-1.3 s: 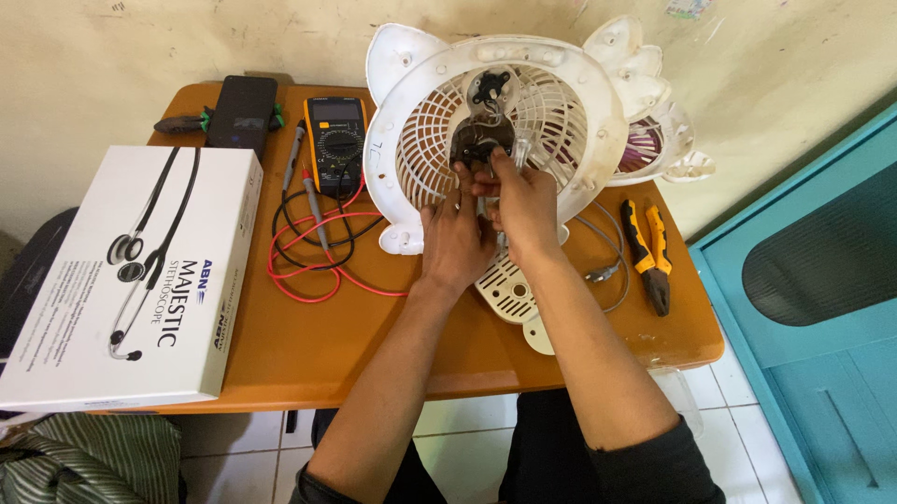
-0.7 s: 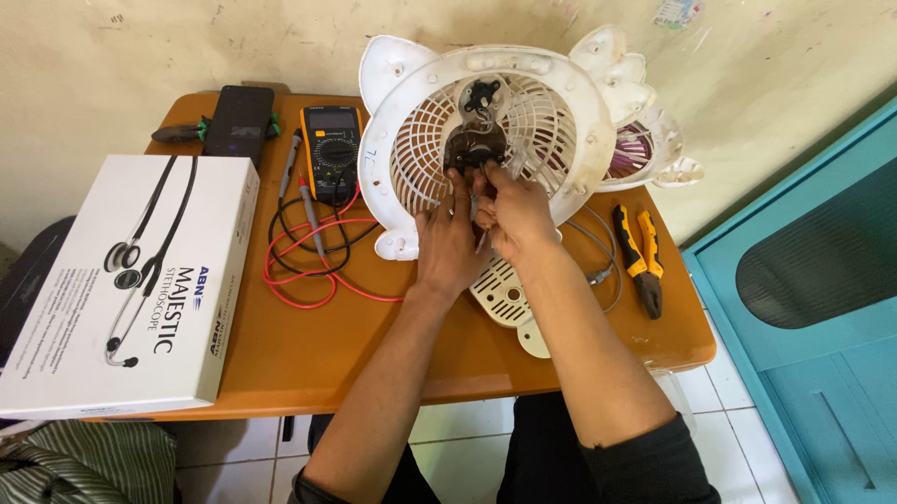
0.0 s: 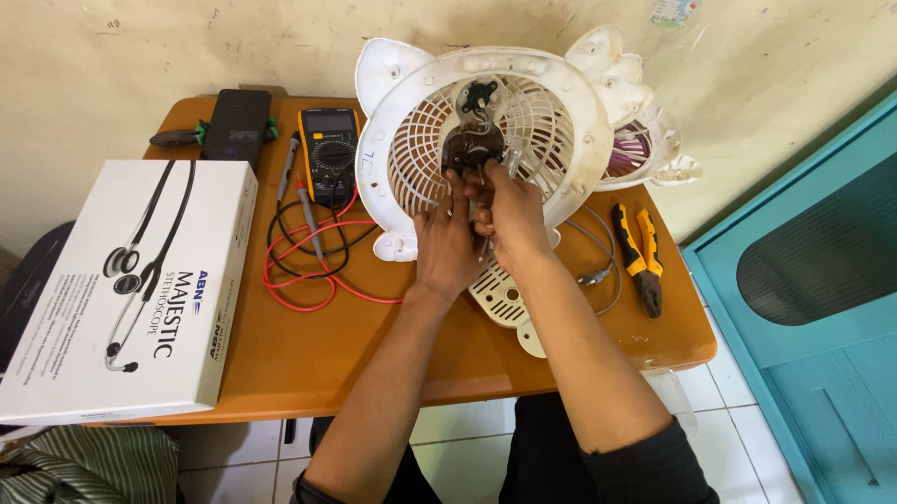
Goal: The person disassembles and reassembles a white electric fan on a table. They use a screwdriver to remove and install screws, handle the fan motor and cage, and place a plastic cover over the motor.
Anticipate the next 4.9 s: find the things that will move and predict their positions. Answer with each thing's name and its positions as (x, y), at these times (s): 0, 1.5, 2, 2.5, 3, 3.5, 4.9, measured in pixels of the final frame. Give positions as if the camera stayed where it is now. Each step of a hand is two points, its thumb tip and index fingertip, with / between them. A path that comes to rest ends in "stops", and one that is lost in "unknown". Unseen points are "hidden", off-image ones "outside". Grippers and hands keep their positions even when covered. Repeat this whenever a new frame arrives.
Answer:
clear-handled screwdriver: (510, 164) (511, 169) (531, 171) (513, 178) (521, 179) (518, 180) (523, 166)
left hand: (483, 242)/(445, 174) (485, 239)/(446, 174) (478, 237)/(447, 174) (471, 217)/(447, 167) (480, 208)/(441, 159) (483, 216)/(451, 167) (474, 264)/(482, 251)
right hand: (486, 166)/(478, 182) (486, 168)/(478, 183) (510, 169)/(497, 183) (481, 198)/(508, 160) (486, 187)/(511, 163) (496, 179)/(519, 164) (495, 163)/(502, 154)

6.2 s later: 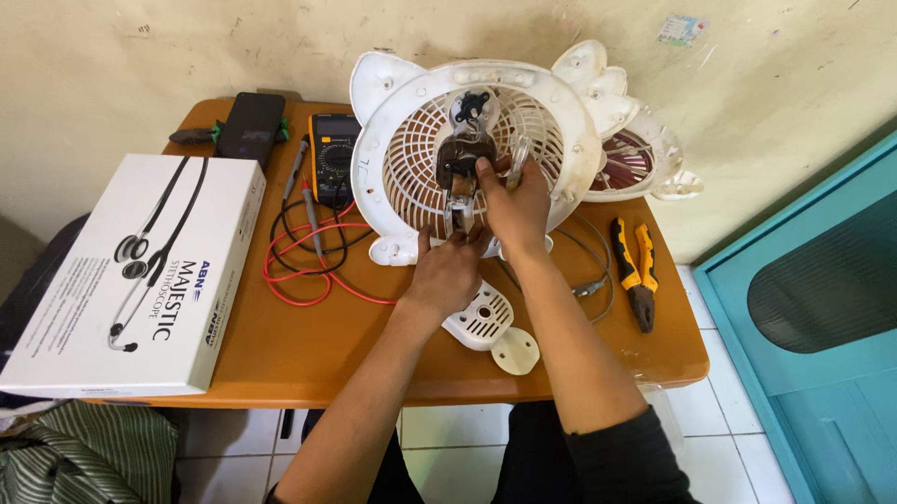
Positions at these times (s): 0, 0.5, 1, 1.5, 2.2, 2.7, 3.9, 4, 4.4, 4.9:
clear-handled screwdriver: (517, 164) (486, 156) (484, 146) (498, 155) (497, 170) (501, 172) (505, 171) (509, 171) (512, 175) (542, 183)
left hand: (468, 273)/(485, 231) (477, 272)/(482, 243) (476, 266)/(475, 267) (471, 277)/(469, 257) (334, 137)/(359, 129) (409, 158)/(431, 159) (407, 144)/(432, 148) (410, 142)/(436, 146) (410, 135)/(437, 142) (313, 126)/(345, 137)
right hand: (482, 165)/(496, 166) (435, 183)/(496, 154) (443, 176)/(492, 149) (443, 180)/(504, 151) (449, 181)/(493, 148) (450, 181)/(498, 151) (457, 175)/(499, 157) (454, 174)/(497, 157) (456, 177)/(501, 153) (510, 194)/(534, 149)

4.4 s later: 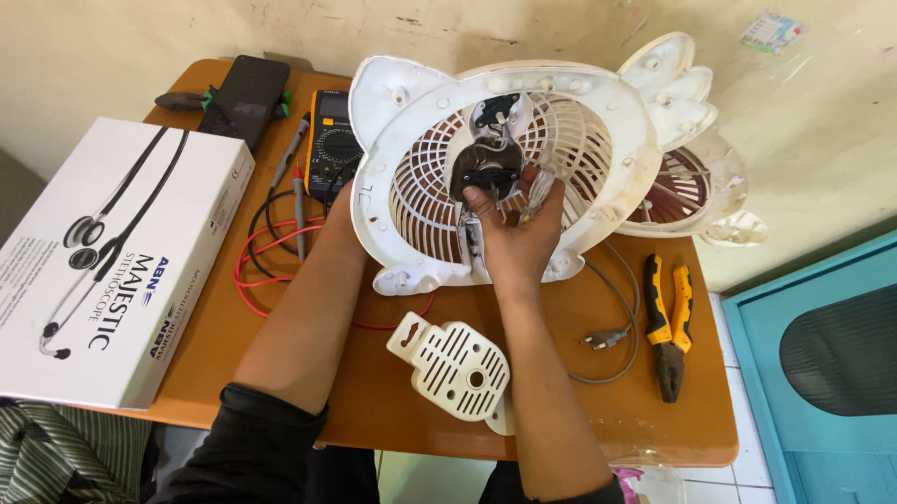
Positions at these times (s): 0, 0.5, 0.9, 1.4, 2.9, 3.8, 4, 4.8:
white slotted plastic motor cover: (461, 370) (461, 370) (461, 370) (460, 375) (512, 294) (503, 213) (504, 207) (494, 201)
clear-handled screwdriver: (537, 196) (573, 216) (597, 192) hidden (548, 307) (522, 242) (520, 235) (502, 229)
left hand: (421, 129)/(453, 140) (289, 108)/(335, 125) (377, 185)/(368, 111) (359, 173)/(343, 101) (357, 170)/(357, 113) (408, 184)/(400, 134) (406, 183)/(401, 130) (405, 187)/(407, 144)
right hand: (468, 189)/(527, 166) (530, 223)/(569, 172) (566, 170)/(549, 165) (429, 463)/(495, 346) (508, 290)/(566, 269) (447, 227)/(541, 190) (448, 224)/(539, 188) (440, 231)/(549, 171)

